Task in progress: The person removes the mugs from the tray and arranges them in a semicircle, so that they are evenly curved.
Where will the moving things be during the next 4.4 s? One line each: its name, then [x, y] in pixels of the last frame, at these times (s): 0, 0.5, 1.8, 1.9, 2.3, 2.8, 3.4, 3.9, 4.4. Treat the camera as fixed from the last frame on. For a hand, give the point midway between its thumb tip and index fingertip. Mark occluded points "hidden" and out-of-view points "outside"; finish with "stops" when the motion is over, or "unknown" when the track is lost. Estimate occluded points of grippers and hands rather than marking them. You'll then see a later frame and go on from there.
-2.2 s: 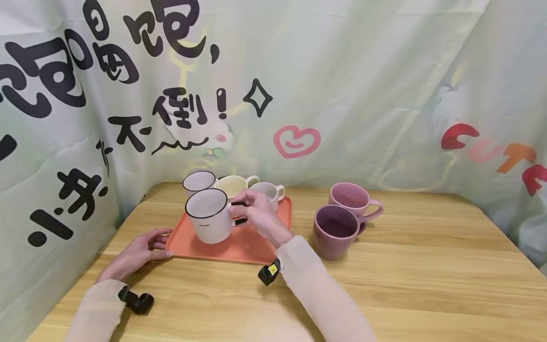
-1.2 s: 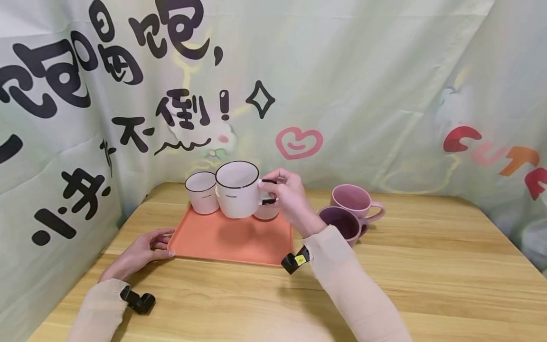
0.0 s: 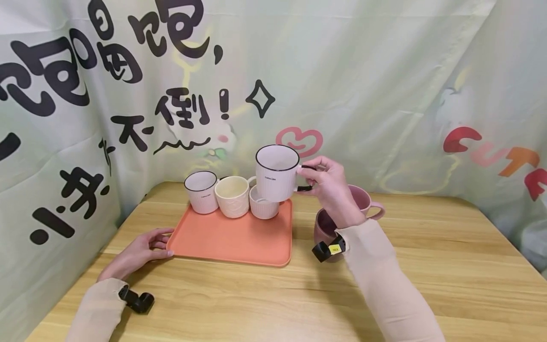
white mug with black rim and handle: [277, 173] [293, 169] [337, 161] [341, 161] [356, 158] [377, 160] [387, 168] [391, 177] [391, 185]
right hand: [305, 167] [322, 164] [366, 158] [370, 158] [386, 156] [409, 161] [421, 170] [424, 180] [421, 189]

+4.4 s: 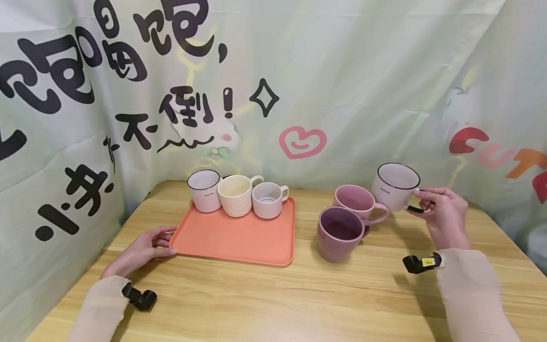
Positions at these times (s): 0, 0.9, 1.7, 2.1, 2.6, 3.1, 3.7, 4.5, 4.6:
white mug with black rim and handle: [395, 186] [386, 207] stops
right hand: [426, 190] [411, 213] stops

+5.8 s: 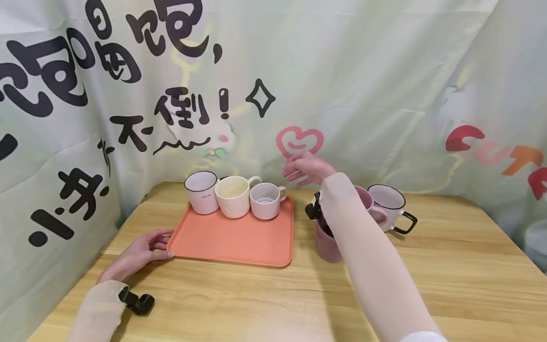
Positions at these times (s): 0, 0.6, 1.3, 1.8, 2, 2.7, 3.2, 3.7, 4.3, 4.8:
short white ribbed mug: [265, 200] [265, 200] [264, 203] [264, 204] [264, 204] [267, 200] [266, 186] [266, 175] [276, 165] [283, 164]
right hand: [287, 167] [284, 177] [282, 197] [285, 202] [285, 201] [283, 192] [281, 177] [284, 165] [296, 159] [307, 159]

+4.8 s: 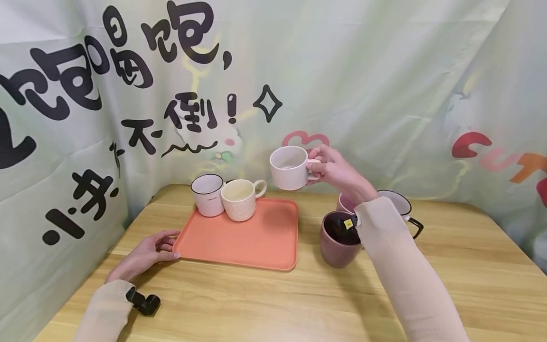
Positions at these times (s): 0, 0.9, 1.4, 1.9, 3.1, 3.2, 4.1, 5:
short white ribbed mug: [289, 168] [315, 171] [333, 171] [351, 172] [396, 183] [400, 183] [431, 197] [452, 210]
right hand: [313, 163] [340, 170] [360, 171] [379, 175] [427, 191] [431, 192] [465, 206] [483, 222]

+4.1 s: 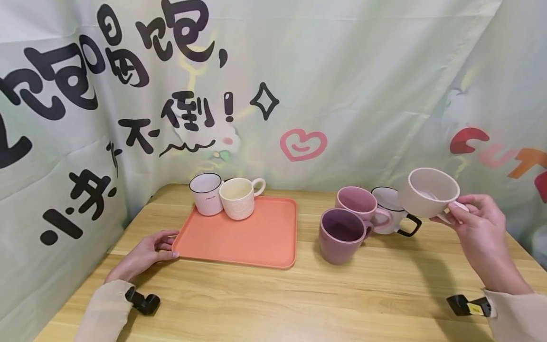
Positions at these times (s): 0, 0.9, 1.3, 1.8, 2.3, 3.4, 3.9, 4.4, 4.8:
short white ribbed mug: [428, 193] [448, 205] [455, 207] [448, 214] [442, 224] [426, 221] stops
right hand: [462, 202] [480, 217] [488, 219] [479, 224] [464, 233] [446, 239] [447, 240] [462, 223] [450, 192]

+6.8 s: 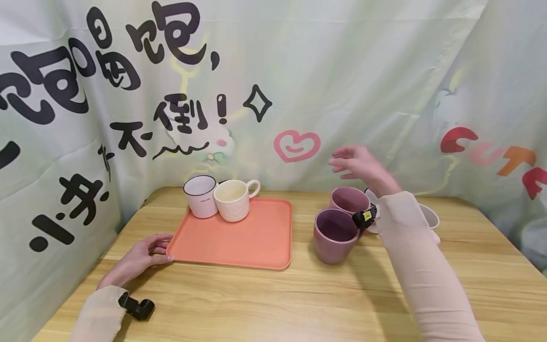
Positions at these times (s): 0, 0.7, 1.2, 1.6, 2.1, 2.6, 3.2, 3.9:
right hand: [336, 158] [302, 159] [285, 167] [275, 172] [265, 176] [262, 183] [259, 184] [254, 196]

